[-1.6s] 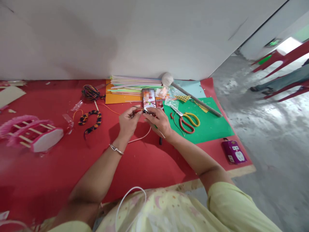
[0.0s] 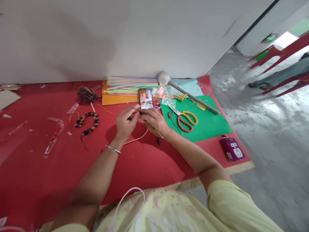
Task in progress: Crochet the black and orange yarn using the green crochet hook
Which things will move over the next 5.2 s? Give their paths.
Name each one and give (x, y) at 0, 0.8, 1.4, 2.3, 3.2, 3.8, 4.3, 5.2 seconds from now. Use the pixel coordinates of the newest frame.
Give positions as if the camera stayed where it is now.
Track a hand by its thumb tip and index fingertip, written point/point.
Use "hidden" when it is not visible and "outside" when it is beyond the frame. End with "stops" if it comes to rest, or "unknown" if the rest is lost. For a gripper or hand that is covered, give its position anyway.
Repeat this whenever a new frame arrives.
green crochet hook: (154, 128) (156, 128) (158, 127) (161, 120) (162, 117) (156, 111) stops
small black and orange yarn piece: (138, 113) (139, 112) (140, 117) (142, 120) (143, 121) (141, 116) (142, 117) (144, 116)
left hand: (139, 113)/(140, 107) (139, 113)/(136, 104) (138, 118)/(139, 110) (138, 120)/(139, 113) (141, 119)/(141, 115) (139, 115)/(137, 112) (141, 116)/(138, 113) (142, 116)/(139, 114)
right hand: (142, 122)/(139, 119) (144, 121)/(139, 116) (145, 126)/(139, 122) (149, 122)/(144, 122) (152, 119)/(146, 120) (149, 109)/(147, 101) (152, 106)/(148, 99) (154, 107)/(149, 100)

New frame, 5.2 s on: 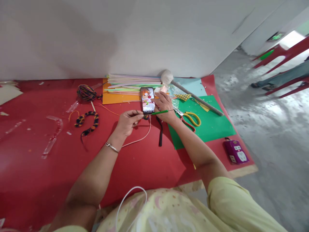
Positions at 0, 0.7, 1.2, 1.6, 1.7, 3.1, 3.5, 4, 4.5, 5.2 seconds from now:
right hand: (156, 107)/(151, 100) (147, 108)/(148, 99) (147, 108)/(148, 99) (148, 115)/(146, 109) (149, 112)/(146, 111) (149, 112)/(145, 112) (150, 114)/(146, 112) (152, 117)/(146, 114) (153, 121)/(147, 118) (148, 114)/(144, 114)

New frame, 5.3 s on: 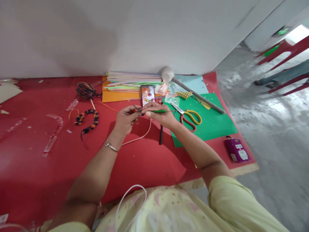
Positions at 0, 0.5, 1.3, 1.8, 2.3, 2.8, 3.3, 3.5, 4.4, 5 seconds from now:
green crochet hook: (158, 111) (157, 113) (141, 96) (146, 101) (160, 113) (159, 113) (159, 112) (159, 114) (159, 113) (160, 111)
small black and orange yarn piece: (140, 113) (140, 118) (132, 109) (135, 112) (144, 115) (143, 115) (143, 113) stops
left hand: (143, 114)/(140, 109) (143, 112)/(141, 114) (134, 105)/(131, 106) (137, 107)/(134, 108) (144, 112)/(144, 112) (143, 111)/(142, 109) stops
right hand: (146, 114)/(143, 113) (146, 117)/(143, 115) (154, 105)/(148, 92) (149, 109)/(145, 104) (146, 114)/(146, 115) (146, 115)/(144, 115) (147, 112)/(146, 111) (147, 115)/(144, 110) (147, 116)/(144, 112) (145, 112)/(146, 111)

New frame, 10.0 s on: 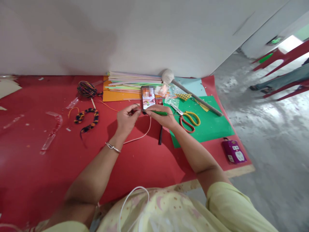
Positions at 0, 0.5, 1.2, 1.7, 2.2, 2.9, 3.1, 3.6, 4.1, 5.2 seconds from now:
green crochet hook: (160, 113) (157, 116) (159, 112) (160, 112) (161, 109) (161, 109) (160, 111) (153, 118) (153, 118) (163, 113)

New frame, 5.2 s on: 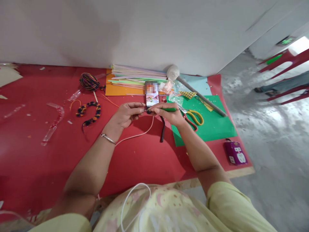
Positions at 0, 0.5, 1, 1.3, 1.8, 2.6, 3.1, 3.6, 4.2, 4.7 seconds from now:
left hand: (145, 110)/(144, 106) (146, 107)/(144, 99) (146, 107)/(146, 101) (147, 106)/(146, 100) (148, 109)/(147, 101) (145, 111)/(147, 104) (148, 110)/(147, 103) (148, 111)/(148, 105) (146, 112)/(147, 105) (149, 109)/(147, 102)
right hand: (155, 110)/(151, 110) (151, 106)/(149, 104) (154, 106)/(150, 104) (156, 106)/(152, 103) (156, 107)/(151, 105) stops

